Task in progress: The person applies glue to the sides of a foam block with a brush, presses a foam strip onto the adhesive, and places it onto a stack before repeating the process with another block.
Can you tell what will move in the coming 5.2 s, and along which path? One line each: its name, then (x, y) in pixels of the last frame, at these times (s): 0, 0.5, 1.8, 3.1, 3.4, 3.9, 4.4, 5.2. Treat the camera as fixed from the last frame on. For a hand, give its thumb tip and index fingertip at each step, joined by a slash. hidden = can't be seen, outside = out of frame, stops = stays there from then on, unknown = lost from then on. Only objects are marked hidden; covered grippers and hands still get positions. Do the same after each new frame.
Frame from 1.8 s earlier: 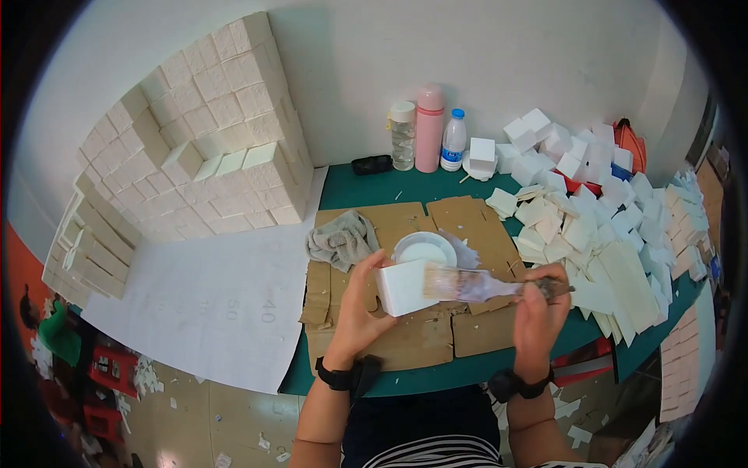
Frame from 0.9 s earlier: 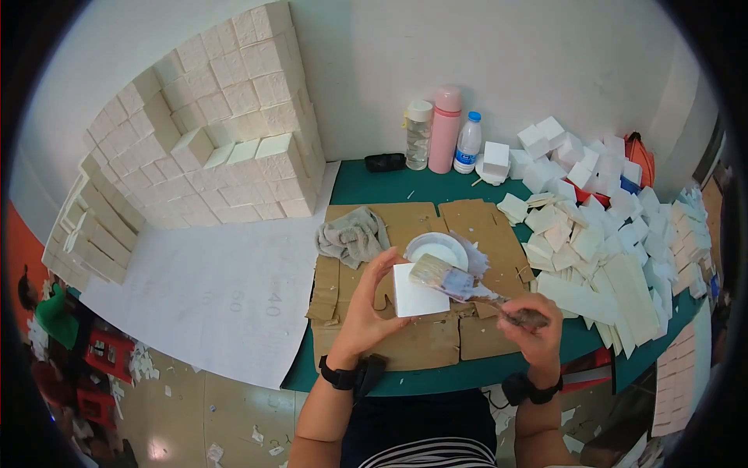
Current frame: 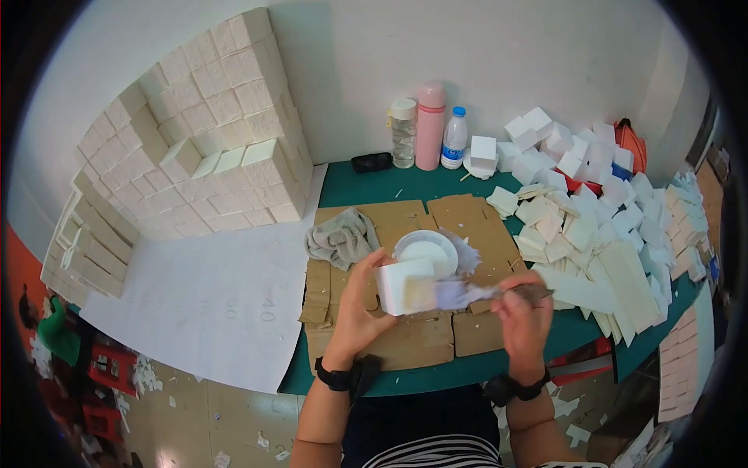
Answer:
white foam block: (406, 287) (403, 286) (391, 279) (398, 276) (398, 282) stops
glue brush: (467, 294) (472, 295) (454, 258) (475, 262) (468, 275) (481, 270) (477, 276) (487, 264)
left hand: (400, 313)/(384, 252) (400, 314)/(380, 251) (397, 302)/(371, 245) (397, 306)/(370, 245) (400, 310)/(376, 247) stops
right hand: (505, 293)/(505, 286) (511, 295)/(511, 286) (475, 264)/(474, 259) (515, 267)/(517, 254) (502, 279)/(501, 270) (509, 266)/(508, 259) (515, 273)/(514, 264) (517, 268)/(516, 260)

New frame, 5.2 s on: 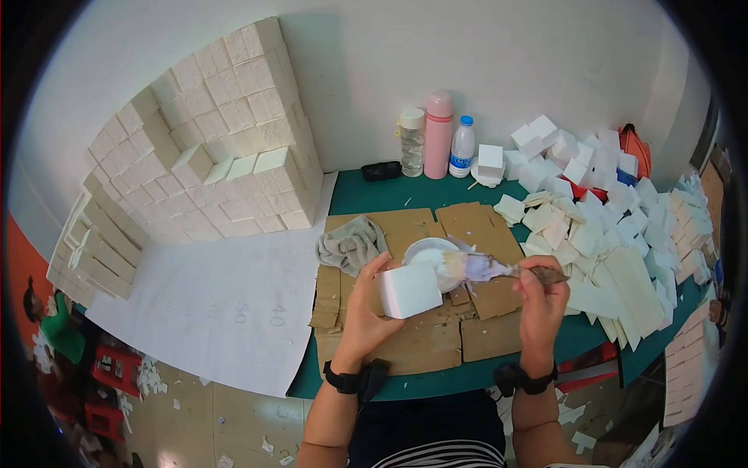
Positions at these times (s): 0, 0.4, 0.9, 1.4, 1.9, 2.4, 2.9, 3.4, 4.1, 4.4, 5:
white foam block: (409, 290) (410, 292) (408, 287) (413, 293) (384, 273) (392, 275) (401, 280) (411, 285) (426, 308) stops
glue brush: (494, 269) (480, 265) (495, 280) (493, 262) (466, 250) (469, 258) stops
long cream foam strip: (586, 298) (586, 298) (586, 298) (586, 298) (586, 298) (586, 298) (587, 291) (600, 287) (485, 302) (488, 303) (480, 307)
left hand: (403, 316)/(386, 255) (406, 317)/(391, 257) (406, 316)/(384, 253) (409, 317)/(391, 257) (399, 301)/(353, 243) (408, 303)/(356, 244) (410, 306)/(364, 245) (422, 315)/(377, 247) (423, 338)/(409, 263) stops
right hand: (523, 273)/(523, 265) (508, 271)/(507, 263) (522, 281)/(524, 272) (528, 266)/(527, 258) (487, 254)/(486, 242) (501, 289)/(512, 264) (559, 305)/(566, 285) (590, 284)/(582, 256) (467, 340)/(451, 310) (467, 339)/(450, 312) (458, 344)/(450, 314)

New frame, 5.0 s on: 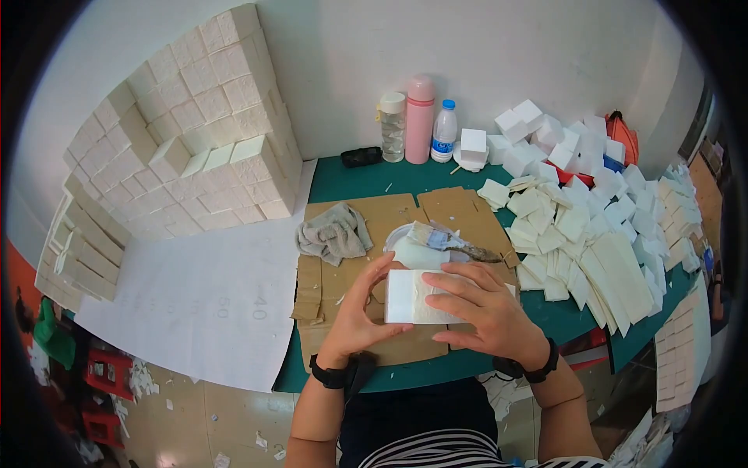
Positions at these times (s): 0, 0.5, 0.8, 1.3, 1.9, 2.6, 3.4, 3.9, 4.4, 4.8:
white foam block: (413, 297) (409, 299) (408, 302) (404, 302) (407, 305) (408, 306) (407, 302) (408, 302) (411, 305) (396, 301)
long cream foam strip: (465, 297) (462, 299) (445, 300) (428, 303) (426, 305) (427, 304) (433, 299) (429, 299) (430, 301) (409, 293)
left hand: (411, 331)/(390, 253) (408, 327)/(403, 268) (406, 330)/(406, 288) (407, 334)/(402, 289) (405, 339)/(404, 298) (406, 337)/(405, 296) (407, 336)/(405, 294) (406, 331)/(403, 292) (409, 334)/(413, 296) (399, 331)/(389, 282)
right hand: (444, 333)/(434, 303) (435, 324)/(427, 301) (429, 327)/(422, 301) (409, 347)/(412, 296) (436, 338)/(428, 315) (441, 327)/(433, 312) (444, 323)/(436, 310) (440, 331)/(435, 305) (428, 339)/(421, 309) (425, 336)/(411, 297)

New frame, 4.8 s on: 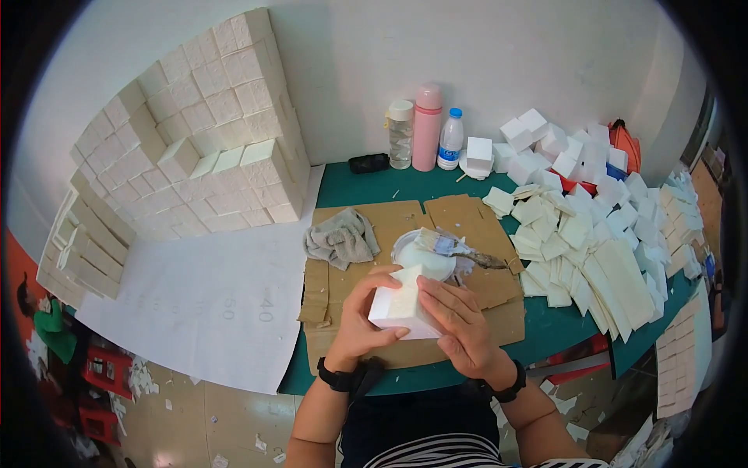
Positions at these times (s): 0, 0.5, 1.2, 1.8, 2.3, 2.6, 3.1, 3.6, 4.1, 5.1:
white foam block: (406, 304) (402, 298) (404, 295) (398, 295) (397, 294) (402, 303) (403, 305) (423, 298) (431, 303) (414, 315)
long cream foam strip: (421, 295) (418, 288) (420, 289) (412, 287) (420, 330) (412, 329) (407, 330) (426, 349) (456, 347) (471, 300)
left hand: (407, 334)/(398, 285) (397, 326)/(383, 274) (394, 320)/(381, 272) (385, 317)/(377, 267) (378, 304)/(385, 266) (383, 309)/(395, 272) (384, 306)/(402, 274) (373, 287)/(403, 275) (398, 300)/(401, 276) (395, 333)/(396, 271)
right hand: (433, 338)/(420, 300) (432, 335)/(419, 304) (445, 328)/(426, 308) (438, 334)/(420, 309) (420, 323)/(409, 304) (414, 332)/(412, 307) (403, 340)/(408, 298) (429, 325)/(430, 274) (462, 313)/(439, 266) (480, 316)/(473, 295)

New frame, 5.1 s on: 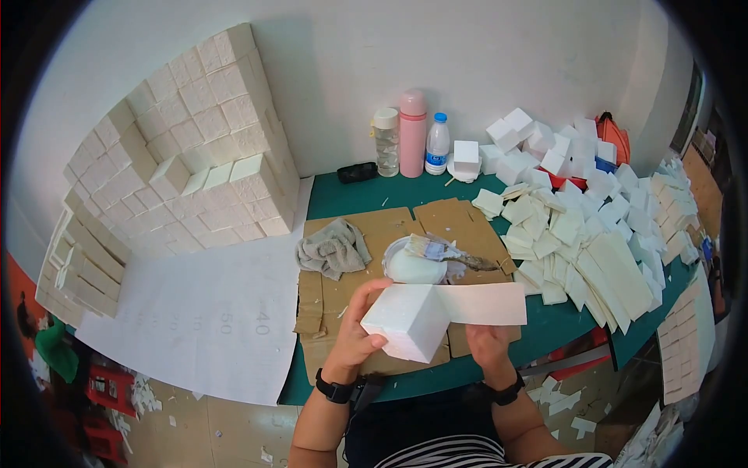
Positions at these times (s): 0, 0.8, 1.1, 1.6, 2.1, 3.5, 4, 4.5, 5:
white foam block: (406, 322) (415, 324) (416, 324) (422, 328) (425, 324) (410, 311) (407, 311) (398, 309) (395, 306)
long cream foam strip: (462, 303) (469, 298) (470, 296) (471, 290) (471, 291) (427, 304) (425, 307) (409, 315) (399, 320)
left hand: (387, 340)/(386, 279) (398, 346)/(401, 298) (398, 349)/(402, 299) (406, 350)/(412, 300) (413, 353)/(412, 300) (412, 337)/(400, 287) (415, 326)/(406, 288) (402, 312)/(396, 284) (402, 311)/(377, 258)
right hand: (472, 318)/(464, 298) (466, 300)/(466, 288) (462, 300)/(466, 287) (465, 296)/(467, 284) (461, 300)/(462, 284) (426, 329)/(425, 296) (417, 316)/(431, 293) (409, 325)/(425, 289) (403, 333)/(425, 293)

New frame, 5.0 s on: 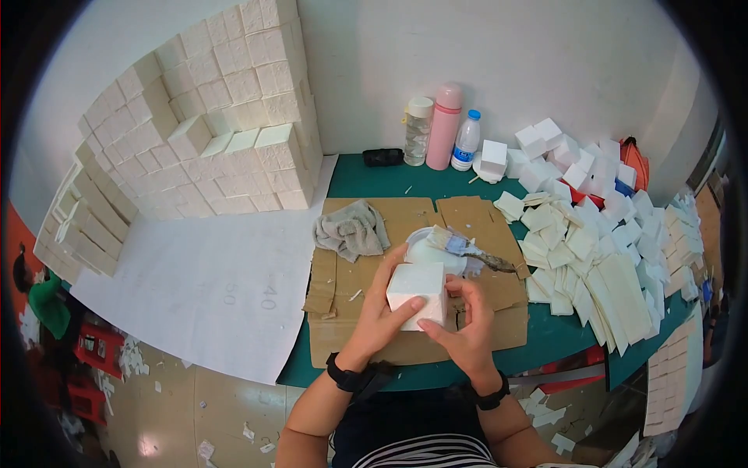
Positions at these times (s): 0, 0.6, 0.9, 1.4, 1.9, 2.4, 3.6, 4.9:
white foam block: (417, 295) (423, 291) (429, 289) (400, 269) (399, 263) (420, 283) (419, 281) (428, 287)
glue brush: (471, 249) (471, 249) (471, 249) (471, 249) (479, 246) (482, 277) (475, 293) (510, 275)
long cream foam strip: (420, 310) (423, 304) (429, 298) (401, 288) (401, 281) (400, 285) (398, 285) (405, 290)
left hand: (426, 300)/(404, 244) (437, 309)/(402, 242) (431, 305)/(403, 243) (415, 301)/(383, 242) (408, 284)/(372, 237) (425, 308)/(409, 254) (423, 308)/(404, 255) (418, 313)/(418, 264)
right hand: (421, 324)/(448, 285) (423, 319)/(452, 279) (434, 317)/(455, 274) (484, 303)/(484, 282) (504, 249)/(496, 240) (530, 262)/(518, 257) (491, 337)/(492, 319) (544, 274)/(544, 270)

